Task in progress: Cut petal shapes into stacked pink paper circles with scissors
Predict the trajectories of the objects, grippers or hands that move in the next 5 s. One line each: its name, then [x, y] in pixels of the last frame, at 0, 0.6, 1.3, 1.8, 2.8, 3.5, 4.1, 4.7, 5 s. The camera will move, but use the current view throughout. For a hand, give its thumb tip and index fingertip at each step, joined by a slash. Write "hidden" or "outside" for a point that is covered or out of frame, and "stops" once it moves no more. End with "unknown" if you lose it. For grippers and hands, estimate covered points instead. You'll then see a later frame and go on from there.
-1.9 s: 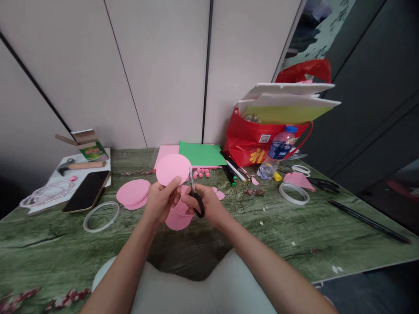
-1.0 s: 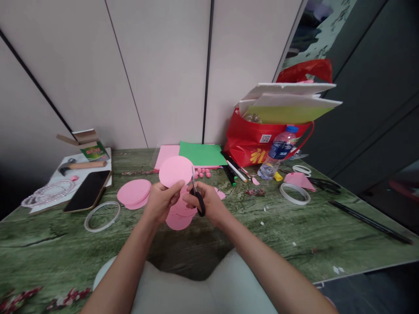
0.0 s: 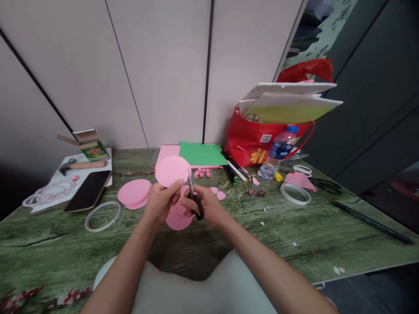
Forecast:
right hand: [178, 203]/[186, 198] [180, 203]/[187, 192] [181, 196]/[187, 196] [178, 204]/[186, 199] [181, 197]/[187, 197] [180, 203]/[188, 192] [181, 197]/[188, 195] [180, 200]/[187, 192] [180, 200]/[190, 190]

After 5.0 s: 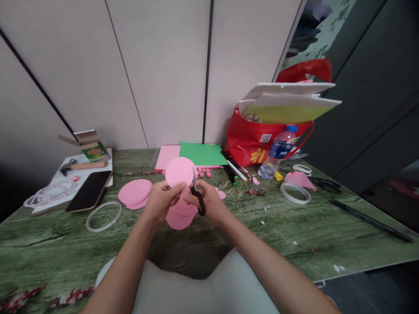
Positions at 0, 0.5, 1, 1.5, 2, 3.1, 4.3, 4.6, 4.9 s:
black-handled scissors: [196, 192] [197, 191] [194, 192] [196, 192] [195, 192] [196, 190] [198, 184] stops
left hand: [188, 185]/[179, 194] [185, 183]/[176, 192] [182, 179]/[179, 191] [185, 184]/[177, 193] [182, 181]/[174, 192] [182, 182]/[174, 192] [197, 172]/[190, 180] [193, 174]/[187, 184] [193, 174]/[188, 184]
right hand: [181, 200]/[190, 189] [182, 195]/[189, 192] [181, 199]/[187, 195] [180, 200]/[189, 190] [182, 196]/[188, 193] [181, 197]/[191, 190] [184, 188]/[191, 183] stops

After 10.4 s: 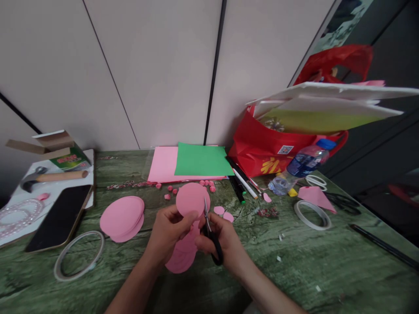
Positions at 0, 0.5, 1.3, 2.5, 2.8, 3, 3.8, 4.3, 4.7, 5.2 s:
left hand: [198, 212]/[192, 222] [197, 209]/[194, 219] [197, 209]/[193, 218] [194, 208]/[189, 218] [196, 212]/[190, 223] [196, 211]/[191, 220] [196, 210]/[190, 221] [197, 211]/[192, 221] [194, 209]/[189, 219] [191, 205]/[186, 217]

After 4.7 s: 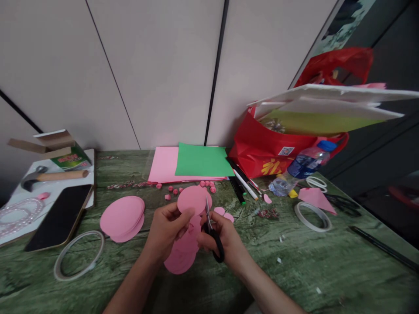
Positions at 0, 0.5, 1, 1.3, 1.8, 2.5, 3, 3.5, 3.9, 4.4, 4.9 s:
left hand: [195, 210]/[190, 219] [192, 205]/[187, 217] [198, 210]/[193, 228] [201, 216]/[194, 230] [199, 214]/[193, 227] [195, 209]/[190, 222] [197, 212]/[192, 224] [195, 210]/[189, 223] [195, 207]/[192, 219] [199, 213]/[195, 222] [196, 211]/[191, 221]
right hand: [194, 241]/[202, 228] [192, 242]/[201, 230] [189, 253]/[199, 232] [191, 253]/[199, 227] [190, 250]/[200, 232] [189, 249]/[198, 234] [192, 251]/[201, 229] [193, 244]/[201, 231] [191, 246]/[199, 234] stops

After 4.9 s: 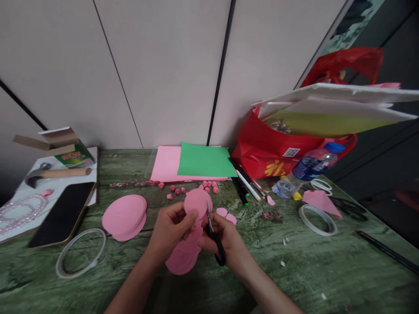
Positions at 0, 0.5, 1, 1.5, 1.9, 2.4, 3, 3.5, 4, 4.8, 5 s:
left hand: [200, 212]/[194, 221] [196, 208]/[191, 218] [199, 212]/[193, 223] [201, 216]/[196, 223] [199, 212]/[192, 222] [193, 206]/[188, 216] [205, 217]/[197, 230] [202, 215]/[197, 225] [199, 211]/[193, 223] [202, 211]/[197, 228] [204, 213]/[202, 227]

